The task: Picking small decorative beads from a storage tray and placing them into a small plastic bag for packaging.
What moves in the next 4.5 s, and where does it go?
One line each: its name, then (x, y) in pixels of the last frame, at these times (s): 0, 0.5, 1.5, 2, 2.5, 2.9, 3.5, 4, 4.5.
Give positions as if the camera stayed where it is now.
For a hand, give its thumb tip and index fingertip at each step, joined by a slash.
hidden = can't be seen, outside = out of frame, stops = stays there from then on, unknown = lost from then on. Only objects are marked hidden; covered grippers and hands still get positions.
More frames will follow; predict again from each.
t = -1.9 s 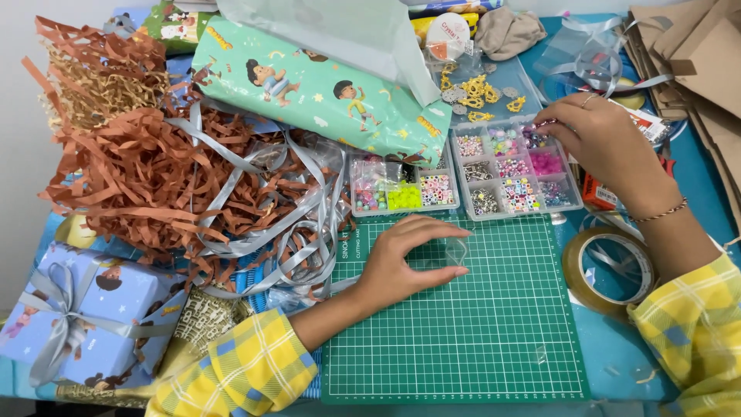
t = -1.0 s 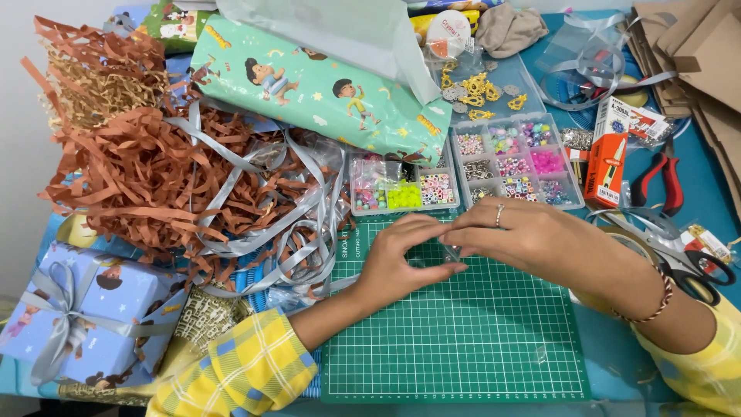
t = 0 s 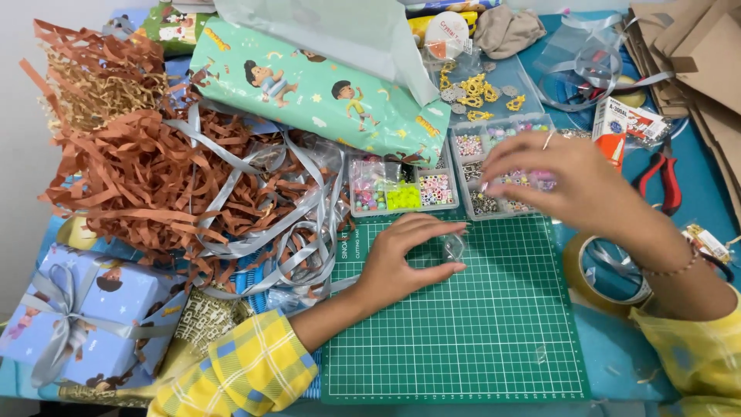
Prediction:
left hand: (463, 269)/(464, 226) (462, 267)/(464, 224) (463, 267)/(465, 228) (464, 266)/(461, 228) (461, 266)/(463, 225) (461, 267)/(464, 225) (463, 266)/(459, 219) (450, 251)/(459, 213) (450, 244)/(460, 229)
right hand: (491, 194)/(481, 182) (559, 117)/(554, 111) (546, 135)/(549, 140) (459, 256)/(450, 240) (543, 127)/(542, 133) (526, 131)/(524, 128) (470, 244)/(457, 230) (464, 249)/(458, 241) (467, 235)/(465, 231)

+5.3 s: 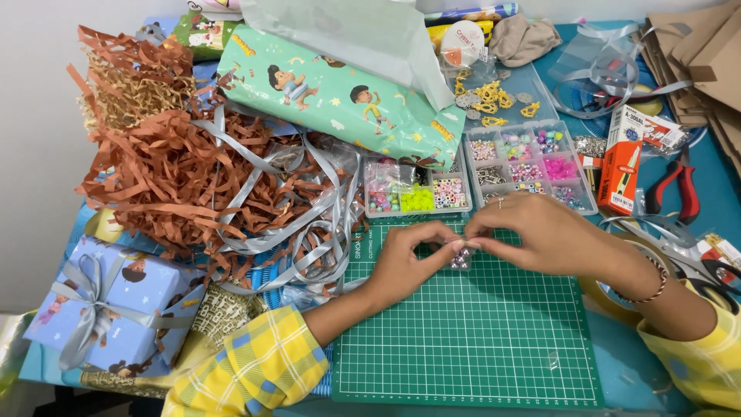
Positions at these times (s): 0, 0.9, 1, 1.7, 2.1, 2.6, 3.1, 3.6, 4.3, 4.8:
small clear zip bag with metallic purple beads: (461, 255) (471, 229) (439, 243) (281, 325) (280, 317) (274, 317) (276, 310) (278, 303) stops
small clear zip bag with pink and pastel beads: (389, 177) (389, 177) (389, 177) (389, 177) (389, 177) (389, 177) (413, 186) (451, 199) (465, 243) (468, 240)
left hand: (462, 245)/(465, 246) (457, 236)/(464, 224) (436, 234)/(447, 212) (284, 310)/(289, 300) (282, 300)/(282, 286) (289, 321)/(274, 290) (389, 197)/(398, 156) (458, 208)/(467, 183) (456, 222)/(467, 214) (470, 275)/(434, 193)
right hand: (474, 248)/(467, 247) (485, 219)/(468, 212) (489, 219)/(470, 207) (487, 233)/(469, 227) (488, 235)/(469, 231) (495, 237)/(474, 230) (518, 239)/(495, 227) (517, 251)/(517, 219) (479, 249)/(489, 250) (486, 258)/(495, 275)

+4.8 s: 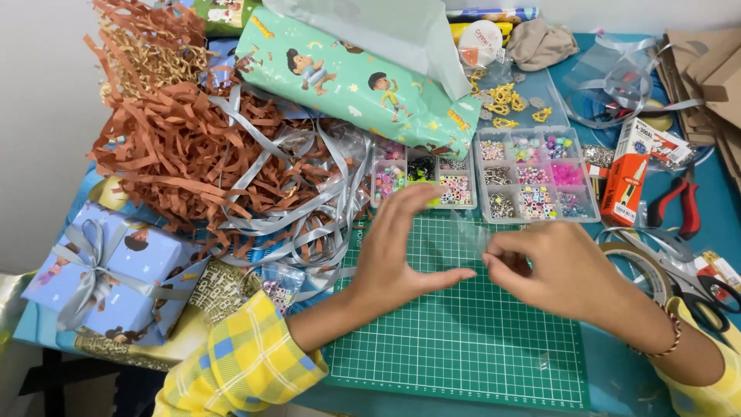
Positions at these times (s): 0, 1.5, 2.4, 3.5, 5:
small clear zip bag with pink and pastel beads: (472, 240) (464, 278) (462, 275) (455, 253) (452, 234)
left hand: (473, 273)/(444, 189) (465, 292)/(475, 259) (470, 296)/(477, 262) (465, 277)/(460, 238) (464, 256)/(457, 213)
right hand: (488, 259)/(495, 276) (482, 324)/(466, 285) (481, 308)/(456, 286) (390, 200)/(396, 181) (470, 224)/(462, 215)

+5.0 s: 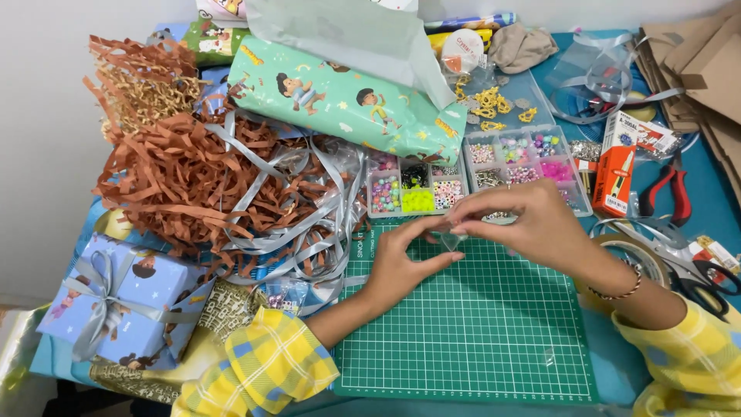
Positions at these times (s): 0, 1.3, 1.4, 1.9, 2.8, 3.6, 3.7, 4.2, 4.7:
small clear zip bag with pink and pastel beads: (448, 239) (446, 243) (446, 243) (446, 240) (447, 244) (446, 245) (446, 246) (482, 314) (461, 281)
left hand: (461, 259)/(451, 218) (459, 256)/(453, 223) (459, 257)/(454, 224) (458, 256)/(456, 224) (457, 260)/(454, 231) (457, 260)/(453, 231) (457, 260)/(453, 231) (489, 333)/(497, 302) (473, 301)/(473, 270)
right hand: (463, 228)/(454, 220) (457, 250)/(441, 234) (453, 252)/(439, 234) (515, 208)/(503, 190) (583, 217)/(609, 231) (589, 219)/(605, 239) (581, 220)/(608, 243) (576, 230)/(603, 243) (582, 210)/(598, 214)

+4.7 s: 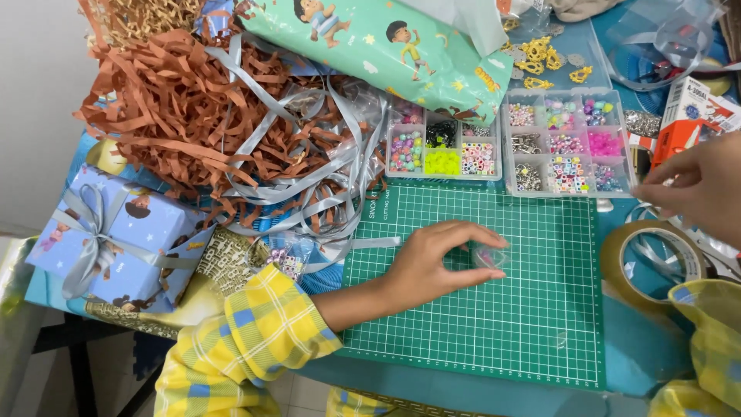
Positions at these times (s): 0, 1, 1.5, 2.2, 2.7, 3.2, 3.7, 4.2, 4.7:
small clear zip bag with pink and pastel beads: (487, 257) (489, 249) (488, 248) (485, 242) (477, 222) stops
left hand: (498, 280)/(503, 246) (500, 272)/(507, 231) (498, 272)/(501, 226) (500, 265)/(501, 218) (490, 241)/(486, 189) (473, 217)/(484, 187) (485, 228)/(497, 227) (494, 244)/(497, 225) (492, 245)/(493, 235)
right hand: (629, 191)/(645, 197) (534, 203)/(522, 182) (408, 160)/(395, 146) (406, 153)/(400, 149) (495, 222)/(491, 223) (492, 206)/(478, 206) (493, 213)/(485, 215) (502, 204)/(499, 213) (498, 209)/(493, 218)

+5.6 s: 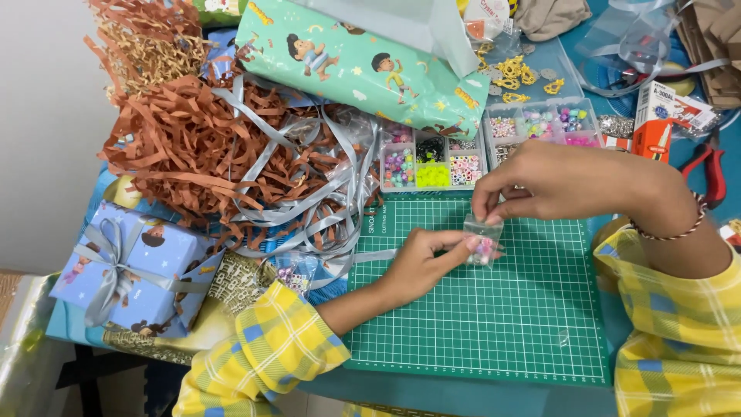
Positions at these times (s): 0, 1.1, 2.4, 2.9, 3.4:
small clear zip bag with pink and pastel beads: (482, 242) (470, 244) (475, 245) (380, 261) (302, 284)
left hand: (476, 246)/(493, 245) (471, 231)/(477, 229) (470, 228)/(471, 238) (374, 239)/(386, 233) (291, 266)/(293, 258)
right hand: (493, 219)/(484, 228) (480, 233)/(481, 242) (489, 219)/(491, 232) (678, 146)/(658, 131) outside

